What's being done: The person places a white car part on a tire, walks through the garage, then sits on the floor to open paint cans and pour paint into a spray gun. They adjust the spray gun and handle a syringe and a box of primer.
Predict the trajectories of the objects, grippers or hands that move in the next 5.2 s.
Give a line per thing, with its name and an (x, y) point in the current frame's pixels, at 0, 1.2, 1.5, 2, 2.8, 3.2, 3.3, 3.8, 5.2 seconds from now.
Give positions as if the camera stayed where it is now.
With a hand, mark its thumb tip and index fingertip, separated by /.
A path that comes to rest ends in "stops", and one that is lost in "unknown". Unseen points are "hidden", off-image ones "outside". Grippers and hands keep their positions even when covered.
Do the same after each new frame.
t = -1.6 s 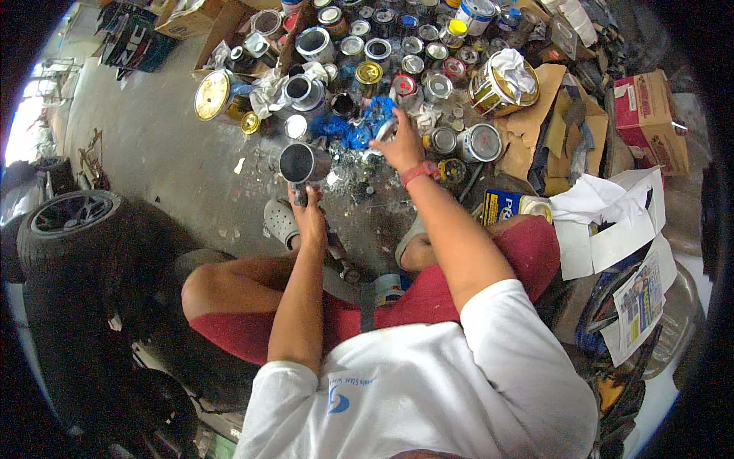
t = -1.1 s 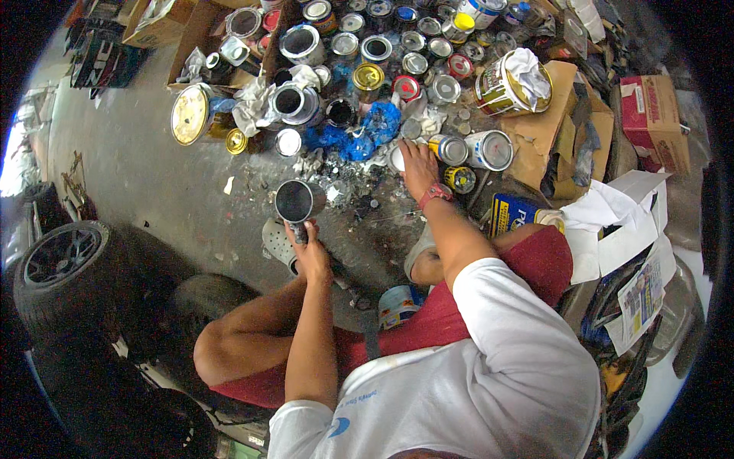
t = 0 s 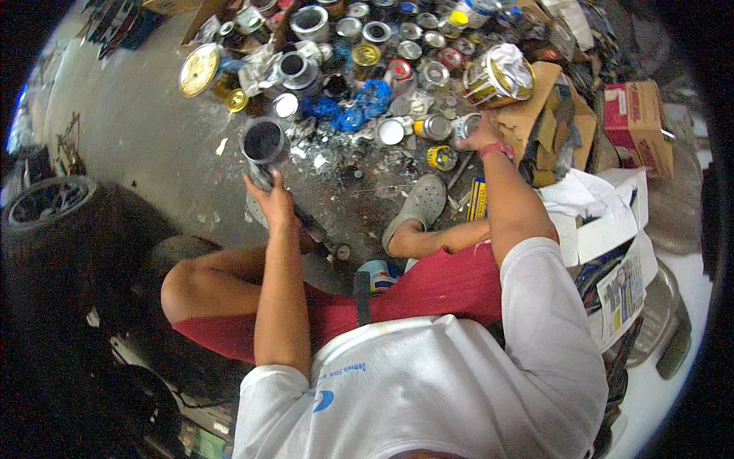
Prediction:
metal spray gun with cup: (265, 166) (143, 147) (134, 154) (135, 156) (136, 155) (139, 154) (140, 154) (147, 151) (150, 139)
silver paint can with pale interior: (466, 130) (326, 144) (319, 155) (318, 158) (324, 152) (324, 152) (324, 152) (324, 152) (331, 165)
round silver paint can lid: (470, 126) (329, 141) (319, 153) (320, 155) (326, 154) (406, 71) (422, 62) (438, 75) (436, 77)
left hand: (277, 170)/(244, 173) (149, 135)/(143, 136) (142, 150)/(137, 149) (148, 150)/(147, 148) (148, 148)/(147, 147) (152, 146)/(150, 145) (152, 147)/(149, 146) (159, 143)/(155, 140) (163, 138)/(147, 136)
right hand: (461, 141)/(483, 111) (347, 154)/(335, 114) (331, 160)/(315, 134) (327, 158)/(316, 133) (326, 170)/(332, 135) (383, 70)/(433, 65) (403, 58)/(452, 55) (422, 78)/(465, 73) (339, 183)/(341, 131)

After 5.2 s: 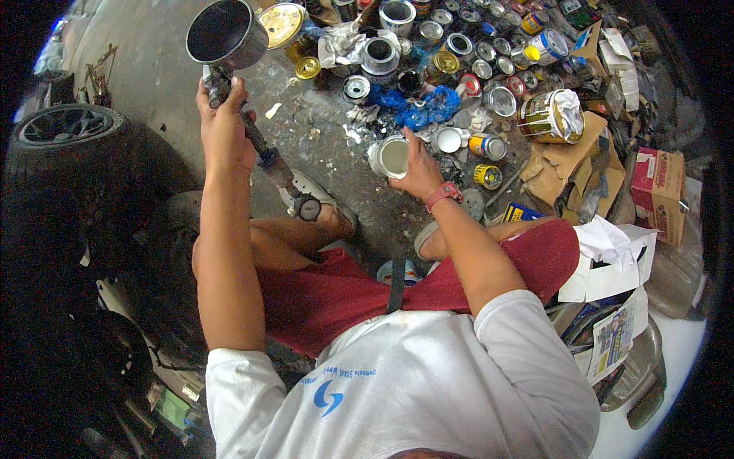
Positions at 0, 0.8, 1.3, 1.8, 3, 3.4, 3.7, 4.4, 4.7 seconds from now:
metal spray gun with cup: (221, 76) (229, 71) (225, 74) (228, 74) (243, 62) (251, 57) (257, 56) (248, 58) (231, 66)
silver paint can with pale interior: (393, 157) (399, 124) (385, 155) (389, 153) (397, 153) stops
left hand: (241, 78)/(216, 73) (247, 72)/(220, 69) (240, 76)/(230, 77) (241, 75)/(233, 72) (260, 65)/(249, 62) (270, 63)/(259, 58) (276, 60)/(265, 56) (265, 61)/(252, 58) (250, 65)/(239, 64)
right hand: (393, 176)/(408, 127) (381, 146)/(427, 103) (369, 172)/(409, 123) (381, 172)/(404, 129) (488, 153)/(510, 141) (504, 146)/(516, 149) (500, 145)/(511, 145) (484, 152)/(505, 138) (491, 154)/(510, 145)

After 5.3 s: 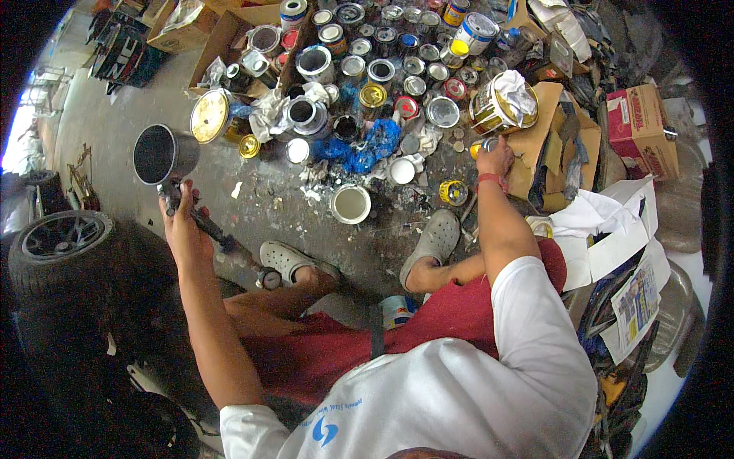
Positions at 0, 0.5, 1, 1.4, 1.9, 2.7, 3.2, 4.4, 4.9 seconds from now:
metal spray gun with cup: (171, 187) (178, 182) (178, 175) (181, 182) (203, 178) (297, 197) (305, 207) (331, 207) (326, 191)
silver paint can with pale interior: (350, 204) (350, 204) (350, 204) (349, 205) (346, 196) (362, 192) stops
small metal spray gun air cap: hidden hidden hidden hidden hidden hidden (365, 171) (338, 181) hidden
left hand: (183, 183)/(177, 180) (192, 178)/(187, 174) (190, 176)/(182, 174) (190, 177)/(185, 177) (214, 179)/(183, 173) (304, 220)/(270, 174) (316, 231)/(284, 195) (340, 234)/(308, 207) (315, 211)/(298, 191)
right hand: (481, 146)/(501, 134) (460, 154)/(494, 136) (403, 163)/(434, 137) (348, 229)/(366, 180) (343, 216)/(360, 166) (358, 213)/(377, 168) (360, 172)/(361, 171) (341, 180)/(331, 173) (341, 159)/(338, 151)

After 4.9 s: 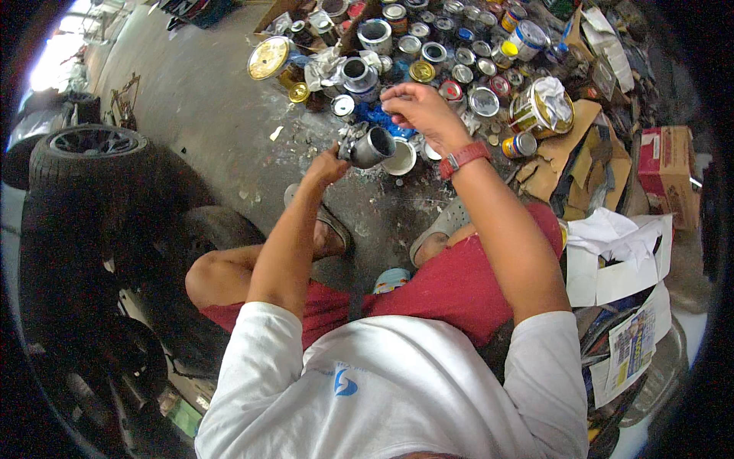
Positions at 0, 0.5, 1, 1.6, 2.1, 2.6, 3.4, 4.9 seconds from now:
metal spray gun with cup: (360, 149) (354, 156) (362, 144) (354, 154) (350, 154) (355, 163) (352, 163) (343, 138)
left hand: (346, 163)/(335, 144) (337, 157)/(332, 143) (361, 148)/(357, 162) (355, 158)/(352, 174) (353, 159)/(351, 177) (357, 168)/(355, 185) (353, 168)/(353, 176) (334, 150)/(333, 151)
right hand: (382, 104)/(381, 100) (388, 93)/(385, 90) (399, 66)/(396, 66) (395, 73)/(397, 71) (396, 72)/(398, 71) (396, 71)/(398, 70) (395, 70)/(398, 70) (409, 71)/(408, 60)

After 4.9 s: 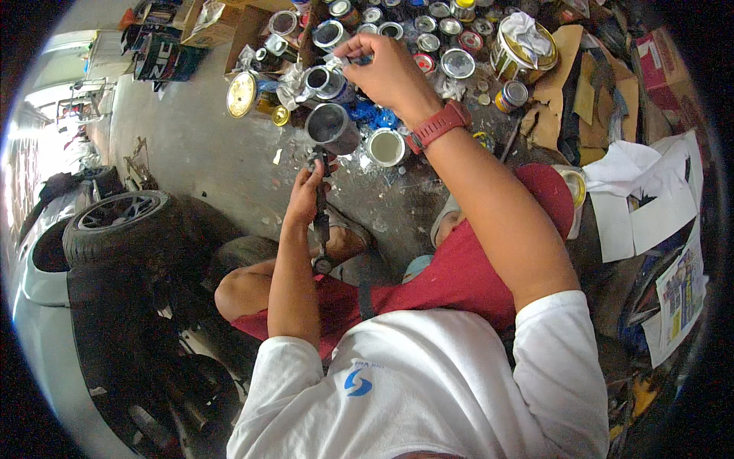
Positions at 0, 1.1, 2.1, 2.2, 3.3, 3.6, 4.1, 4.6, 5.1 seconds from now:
metal spray gun with cup: (327, 147) (252, 153) (245, 161) (245, 161) (243, 162) (240, 160) (243, 154) (225, 160) (204, 178)
small metal spray gun air cap: (357, 59) (349, 81) (334, 114) (335, 113) (340, 103) (340, 101) hidden hidden hidden
left hand: (320, 162)/(324, 162) (253, 158)/(278, 146) (251, 161)/(273, 146) (252, 160)/(274, 145) (246, 161)/(265, 135) (244, 161)/(270, 143) (246, 157)/(269, 141) (229, 165)/(252, 148) (206, 185)/(230, 164)
right hand: (343, 69)/(340, 58) (329, 96)/(326, 80) (307, 130)/(312, 125) (307, 129)/(312, 124) (314, 123)/(316, 122) (313, 119)/(309, 119) (313, 112)/(306, 115) (344, 185)/(344, 182) (303, 181)/(305, 170)

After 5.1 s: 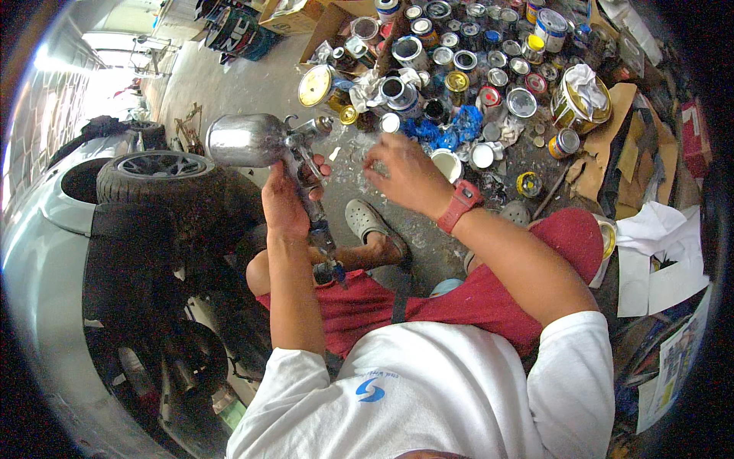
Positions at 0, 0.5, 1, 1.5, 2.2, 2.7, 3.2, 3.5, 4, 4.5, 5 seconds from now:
metal spray gun with cup: (275, 149) (289, 156) (289, 166) (287, 172) (287, 170) (289, 168) (316, 163) (316, 158) (328, 142) (380, 153) (374, 149)
small metal spray gun air cap: hidden (389, 122) (385, 131) (382, 134) (383, 128) (391, 139) (388, 142) (397, 129) (415, 84) (433, 67) (438, 62)
left hand: (276, 157)/(303, 144) (291, 163)/(319, 156) (291, 176)/(318, 166) (287, 181)/(318, 174) (286, 178)/(316, 172) (289, 174)/(318, 165) (309, 171)/(337, 160) (308, 166)/(333, 156) (318, 151)/(343, 148) (369, 156)/(378, 178) (364, 151)/(371, 177)
right hand: (369, 177)/(372, 168) (369, 141)/(367, 131) (368, 155)/(368, 145) (366, 158)/(367, 151) (365, 154)/(364, 148) (359, 149)/(366, 145) (370, 144)/(374, 131) (393, 137)/(391, 122) (411, 93)/(409, 73) (422, 74)/(427, 56) (422, 72)/(425, 56)

